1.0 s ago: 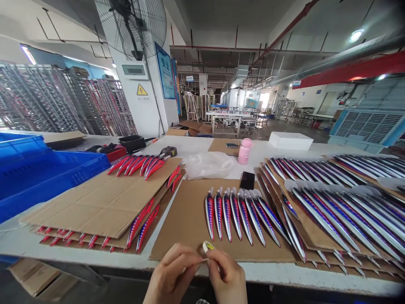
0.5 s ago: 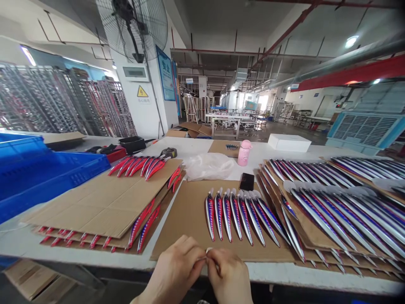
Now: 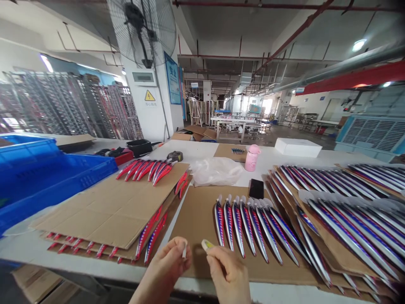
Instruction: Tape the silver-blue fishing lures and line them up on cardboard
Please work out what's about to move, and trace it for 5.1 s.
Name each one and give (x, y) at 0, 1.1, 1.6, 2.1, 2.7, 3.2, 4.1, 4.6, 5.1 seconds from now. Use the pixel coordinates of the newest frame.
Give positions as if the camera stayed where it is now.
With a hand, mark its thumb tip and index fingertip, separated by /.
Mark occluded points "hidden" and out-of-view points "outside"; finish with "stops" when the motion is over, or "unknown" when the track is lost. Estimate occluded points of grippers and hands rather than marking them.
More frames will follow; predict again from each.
roll of masking tape: (207, 246) hidden (176, 237) stops
silver-blue fishing lure with red belly: (163, 173) (166, 171) (193, 260) (201, 282) (206, 285) (206, 283) (206, 286) (207, 284) (209, 286)
left hand: (185, 242)/(184, 252) (164, 173)/(161, 175) unknown

